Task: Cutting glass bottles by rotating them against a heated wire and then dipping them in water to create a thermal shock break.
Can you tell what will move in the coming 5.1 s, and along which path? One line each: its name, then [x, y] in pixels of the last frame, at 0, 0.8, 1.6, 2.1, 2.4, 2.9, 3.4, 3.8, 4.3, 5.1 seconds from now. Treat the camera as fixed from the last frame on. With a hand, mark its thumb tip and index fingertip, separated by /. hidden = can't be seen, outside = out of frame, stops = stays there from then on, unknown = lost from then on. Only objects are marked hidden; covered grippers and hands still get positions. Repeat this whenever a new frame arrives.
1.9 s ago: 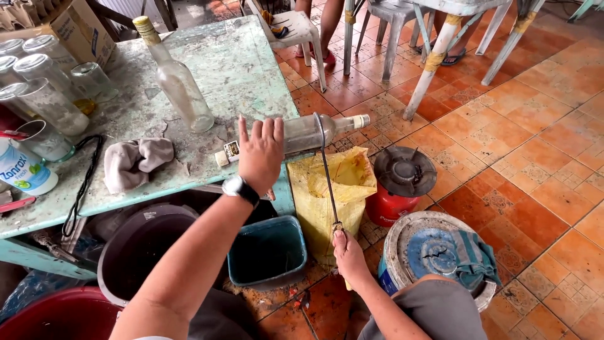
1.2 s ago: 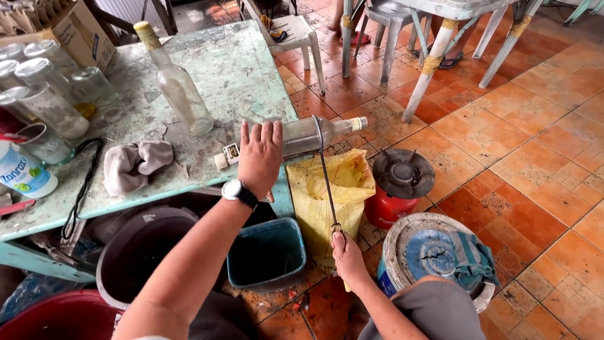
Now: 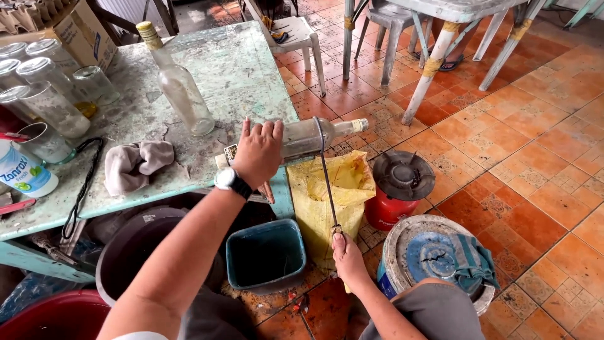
clear glass bottle: [294, 138] [295, 136] [295, 137] [296, 138] [295, 139] [305, 135] [259, 213] [258, 248] [255, 238] [238, 231]
metal ring rod with yellow handle: [329, 193] [331, 191] [331, 192] [331, 192] [330, 193] [373, 196] [404, 165] [402, 166] [418, 168] [456, 207]
left hand: [276, 151]/[282, 120] [285, 155]/[279, 120] [281, 153]/[279, 124] [280, 159]/[274, 125] [278, 161]/[275, 124] [287, 155]/[282, 116] [245, 238]/[242, 190] [250, 253]/[254, 229] [249, 245]/[250, 222] [229, 254]/[219, 218]
right hand: [338, 233]/[335, 250] [338, 232]/[336, 249] [338, 234]/[335, 249] [339, 233]/[337, 251] [338, 234]/[335, 251] [369, 226]/[355, 243] [394, 210]/[375, 220] [394, 209]/[375, 217] [410, 209]/[390, 215] [457, 251]/[459, 251]

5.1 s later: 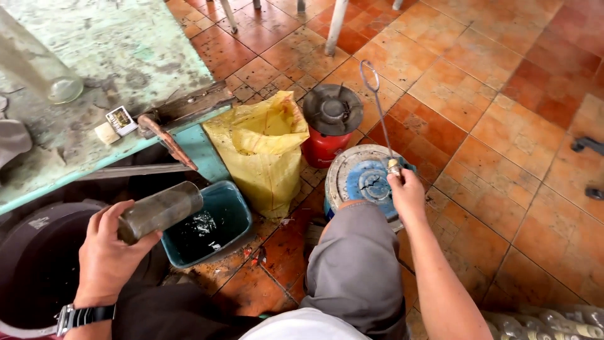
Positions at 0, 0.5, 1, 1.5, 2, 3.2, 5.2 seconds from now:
clear glass bottle: [161, 212] [150, 210] [148, 211] [145, 213] [143, 212] [78, 245] hidden
metal ring rod with yellow handle: [385, 132] [360, 143] [354, 143] [353, 143] [353, 144] hidden hidden
left hand: [158, 239]/[131, 203] [148, 234]/[117, 207] [145, 235]/[115, 207] [142, 235]/[110, 208] [140, 235]/[108, 209] [81, 270]/[32, 254] outside
right hand: [390, 174]/[391, 173] [372, 176]/[380, 170] [367, 176]/[374, 169] [366, 178]/[374, 172] [362, 179]/[373, 172] [273, 220]/[266, 204] unknown

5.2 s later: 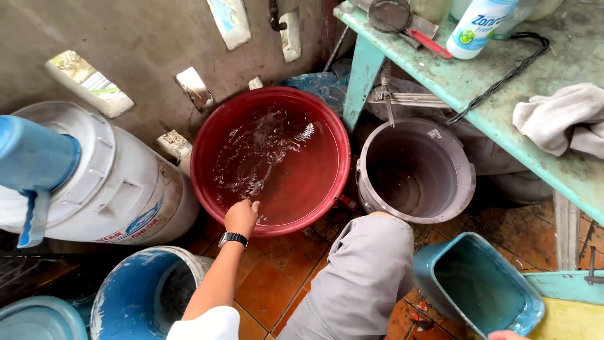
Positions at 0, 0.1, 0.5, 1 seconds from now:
left hand: [258, 203]/[251, 211] [255, 201]/[252, 204] [352, 128]/[349, 133] [452, 112]/[457, 107]

